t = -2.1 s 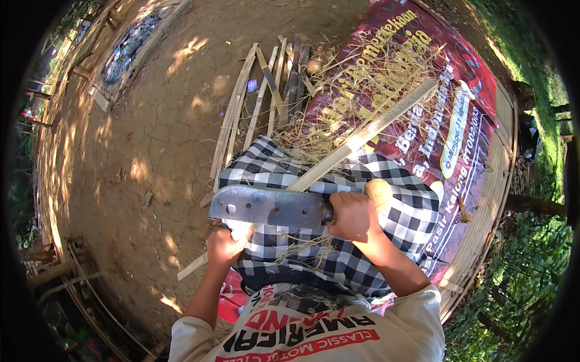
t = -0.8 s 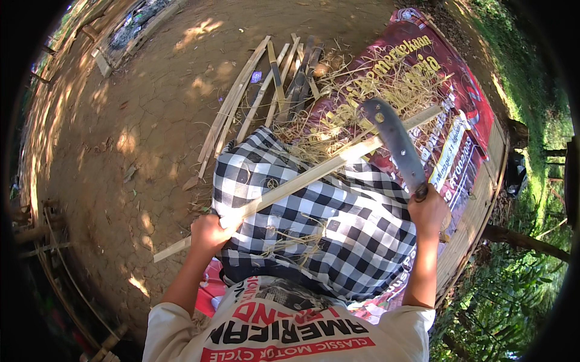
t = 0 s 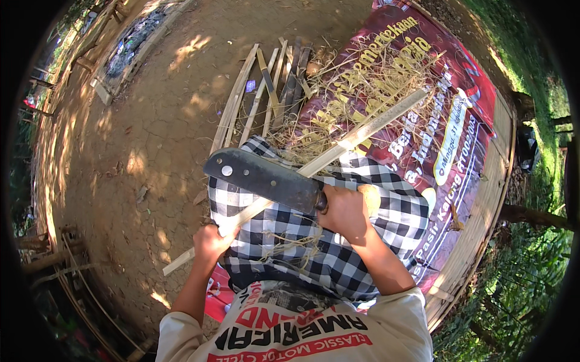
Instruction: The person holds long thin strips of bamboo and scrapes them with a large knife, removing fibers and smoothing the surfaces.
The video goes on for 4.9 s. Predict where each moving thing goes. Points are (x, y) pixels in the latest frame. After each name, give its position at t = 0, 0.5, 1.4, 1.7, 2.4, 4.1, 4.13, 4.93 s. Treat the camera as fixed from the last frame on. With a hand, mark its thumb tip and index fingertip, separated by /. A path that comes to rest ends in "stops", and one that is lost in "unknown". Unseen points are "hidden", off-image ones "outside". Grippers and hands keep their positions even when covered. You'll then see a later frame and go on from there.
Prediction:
large knife with wooden handle: (281, 186) (290, 192) (345, 166) (434, 129) (292, 171) (337, 166) (327, 169) (412, 137)
long pale bamboo strip: (306, 171) (309, 173) (294, 181) (295, 187) (304, 176) (295, 189) (294, 190) (296, 198)
right hand: (324, 205)/(330, 200) (337, 201)/(342, 194) (383, 189)/(392, 182) (440, 176)/(444, 174) (332, 191)/(339, 187) (370, 199)/(377, 195) (364, 201)/(371, 197) (415, 185)/(421, 184)

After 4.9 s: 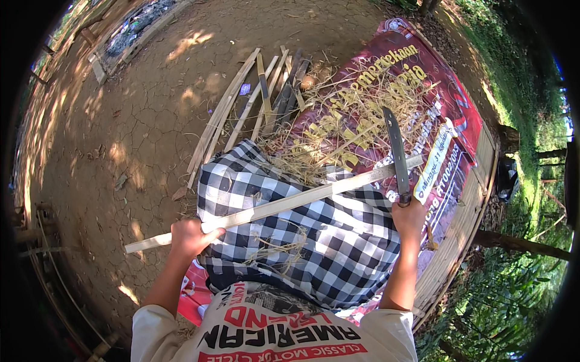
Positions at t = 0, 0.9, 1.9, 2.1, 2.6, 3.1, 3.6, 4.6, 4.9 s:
large knife with wooden handle: (399, 158) (255, 210) (281, 205) (301, 194) (375, 154) (265, 186) (381, 143) (328, 153) (414, 147)
long pale bamboo strip: (282, 205) (285, 193) (291, 186) (283, 190) (286, 188) (291, 179) (288, 186) (283, 183) (293, 161)
left hand: (222, 232)/(206, 232) (218, 241)/(210, 243) (220, 236)/(215, 241) (220, 236)/(215, 241) (219, 234)/(211, 242) (216, 235)/(209, 241) (215, 236)/(210, 240) (214, 236)/(209, 247) (216, 234)/(212, 242)
right hand: (397, 203)/(403, 203) (295, 226)/(302, 219) (326, 215)/(332, 206) (347, 207)/(355, 202) (387, 200)/(393, 197) (304, 210)/(312, 207) (388, 185)/(393, 185) (363, 181)/(371, 178) (410, 186)/(414, 188)

